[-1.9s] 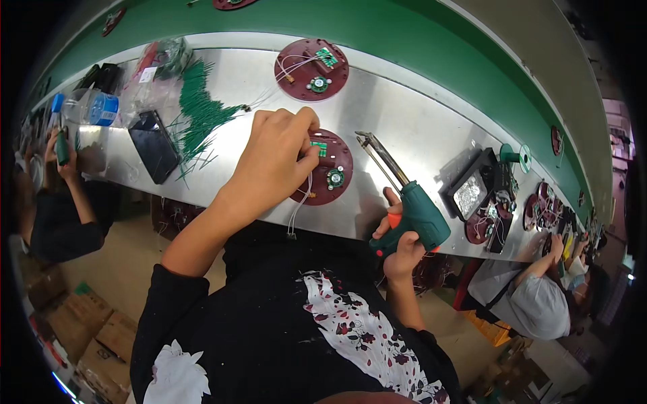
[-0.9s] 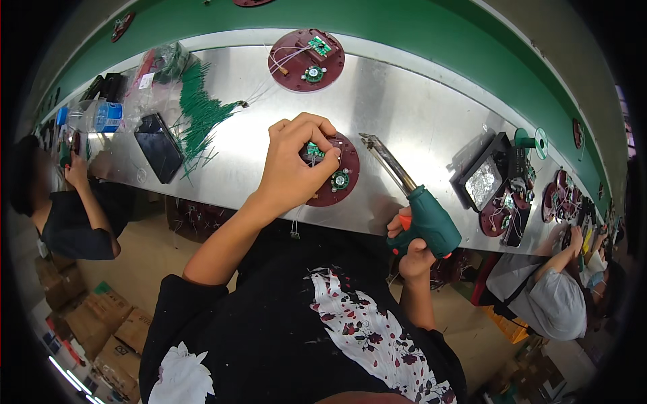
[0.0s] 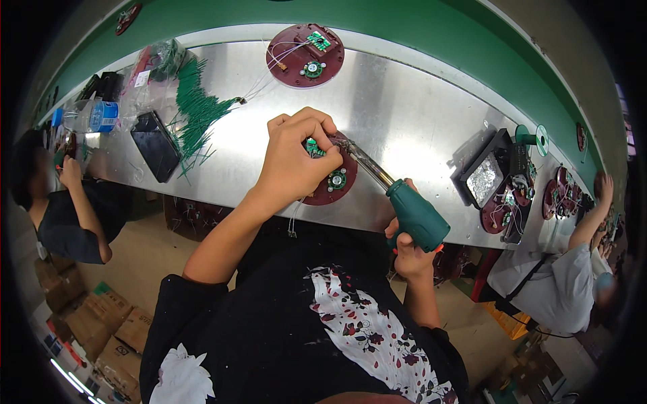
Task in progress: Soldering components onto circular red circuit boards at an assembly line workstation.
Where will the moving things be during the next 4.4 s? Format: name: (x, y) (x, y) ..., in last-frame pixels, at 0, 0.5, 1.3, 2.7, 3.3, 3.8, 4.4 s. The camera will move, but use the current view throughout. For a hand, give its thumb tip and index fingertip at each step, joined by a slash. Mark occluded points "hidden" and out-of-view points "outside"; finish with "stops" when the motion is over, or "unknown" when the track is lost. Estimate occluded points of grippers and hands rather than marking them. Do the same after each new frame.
green soldering gun: (412, 210) (423, 215) (455, 230) (403, 169) (420, 180) (403, 207) (391, 211)
round red circuit board: (322, 169) (322, 169) (358, 185) (508, 39) stops
left hand: (333, 154)/(320, 153) (330, 151)/(319, 151) (337, 212)/(368, 139) (210, 133)/(195, 129) (194, 134)/(190, 132) (294, 143)/(292, 138) (302, 148)/(299, 145)
right hand: (396, 237)/(407, 189) (414, 245)/(403, 207) (443, 259)/(433, 213) (410, 198)/(373, 177) (425, 207)/(392, 182) (393, 236)/(383, 201) (368, 235)/(395, 184)

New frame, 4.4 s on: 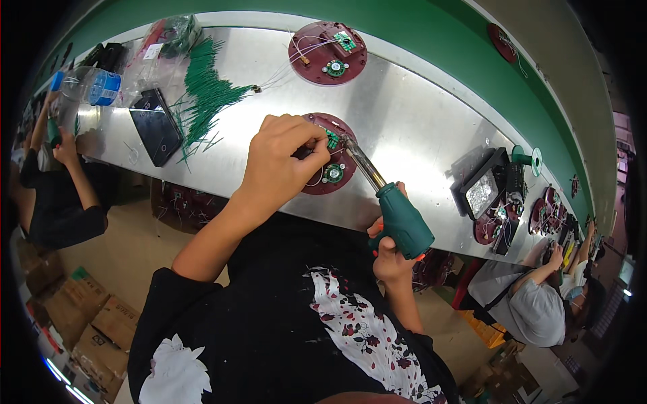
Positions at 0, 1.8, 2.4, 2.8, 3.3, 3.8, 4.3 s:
green soldering gun: (399, 215) (409, 216) (408, 215) (427, 218) (430, 223) (437, 226) (471, 245)
round red circuit board: (321, 154) (321, 154) (321, 154) (321, 154) (321, 154) (333, 167) (505, 50)
left hand: (320, 145)/(318, 142) (335, 144)/(326, 141) (335, 147)/(328, 144) (336, 147)/(329, 143) (337, 146)/(329, 144) (319, 194)/(340, 153) (396, 1)/outside
right hand: (379, 237)/(402, 189) (398, 242)/(406, 188) (390, 240)/(406, 191) (412, 245)/(406, 203) (419, 251)/(406, 208) (432, 254)/(422, 208) (461, 272)/(447, 229)

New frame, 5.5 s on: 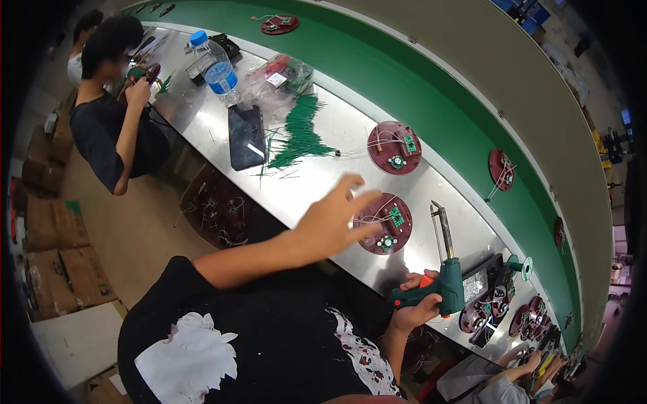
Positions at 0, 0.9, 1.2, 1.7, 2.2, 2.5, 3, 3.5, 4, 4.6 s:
green soldering gun: (449, 281) (434, 282) (426, 290) (420, 290) (417, 290) (417, 290) (428, 290) (433, 290) (440, 298) (443, 299)
left hand: (372, 226)/(373, 197) (336, 171)/(334, 166) (380, 221)/(377, 217) (379, 224)/(376, 220) (378, 223)/(375, 219) (379, 221)/(375, 219) (382, 221)/(378, 217) (360, 192)/(359, 183) (387, 220)/(391, 211) (397, 218)/(401, 213)
right hand: (441, 298)/(429, 271) (425, 296)/(419, 273) (414, 304)/(411, 281) (404, 301)/(419, 275) (402, 298)/(415, 276) (397, 298)/(414, 277) (417, 303)/(413, 283) (423, 303)/(417, 284) (432, 310)/(421, 288) (433, 313)/(424, 291)

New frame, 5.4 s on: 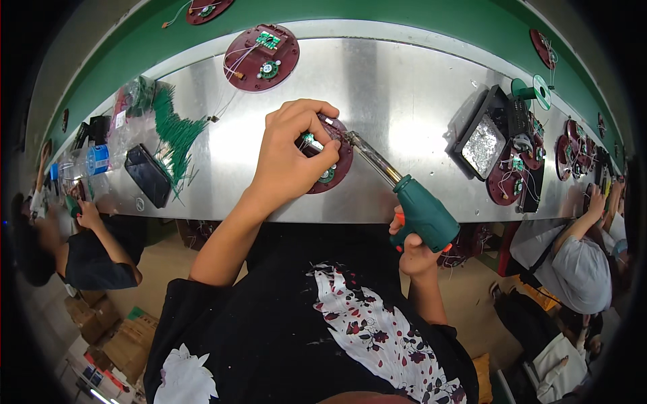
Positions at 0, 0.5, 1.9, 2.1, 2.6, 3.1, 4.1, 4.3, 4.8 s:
green soldering gun: (421, 208) (419, 210) (416, 174) (413, 176) (464, 210) (445, 197) (416, 175) (405, 169) (411, 173)
round red circuit board: (314, 154) (314, 154) (314, 154) (308, 151) (403, 39) (511, 32) stops
round red circuit board: (209, 8) (209, 8) (209, 8) (209, 8) (209, 8) outside (318, 165) stops
left hand: (332, 147)/(321, 144) (333, 145)/(322, 145) (312, 134)/(306, 131) (310, 177)/(312, 145) (363, 26)/outside outside (313, 178)/(289, 139) (223, 152)/(210, 142) (196, 132)/(193, 129)
right hand: (409, 238)/(406, 189) (402, 238)/(406, 191) (401, 197)/(396, 184) (403, 201)/(397, 179) (460, 243)/(432, 193) (441, 222)/(426, 196) (411, 202)/(384, 173) (405, 198)/(381, 169) (409, 200)/(379, 171)

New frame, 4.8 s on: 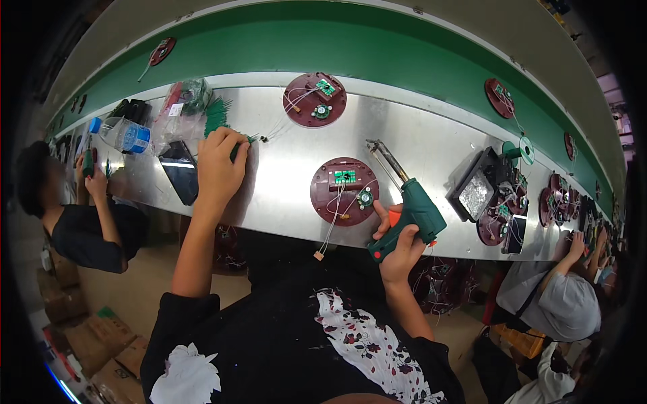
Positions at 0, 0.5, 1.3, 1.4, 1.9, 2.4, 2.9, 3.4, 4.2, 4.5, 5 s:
green soldering gun: (419, 207) (419, 237) (405, 236) (405, 236) (401, 224) (411, 217) (413, 218) (423, 220) (430, 215) (432, 216) (435, 218)
left hand: (245, 145)/(243, 142) (326, 179)/(325, 168) (341, 178)/(341, 162) (341, 178)/(341, 162) (330, 172)/(330, 160) (333, 161)/(331, 150) (342, 165)/(336, 165) (346, 162)/(340, 164) stops
right hand: (417, 225)/(393, 207) (412, 258)/(401, 226) (388, 255)/(389, 239) (389, 255)/(390, 237) (390, 240)/(393, 226) (400, 234)/(399, 227) (402, 234)/(400, 230) (411, 233)/(411, 233) (418, 230)/(411, 220) (420, 231)/(411, 219) (426, 229)/(414, 226)

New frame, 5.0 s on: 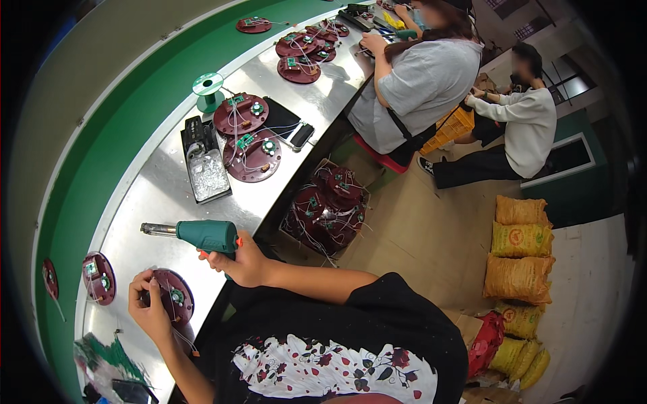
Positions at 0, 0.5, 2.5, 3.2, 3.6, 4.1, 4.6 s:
green soldering gun: (205, 235) (213, 236) (223, 264) (223, 264) (225, 253) (223, 246) (213, 246)
left hand: (151, 281)/(151, 287) (156, 280)/(156, 286) (165, 286)/(162, 290) (165, 284)/(162, 288) (165, 284)/(161, 288) (163, 285)/(159, 288) (163, 293)/(155, 289)
right hand: (206, 255)/(208, 257) (212, 261)/(204, 250) (226, 290)/(226, 268) (226, 289)/(226, 267) (230, 278)/(224, 264) (228, 267)/(220, 256) (217, 268)/(217, 258)

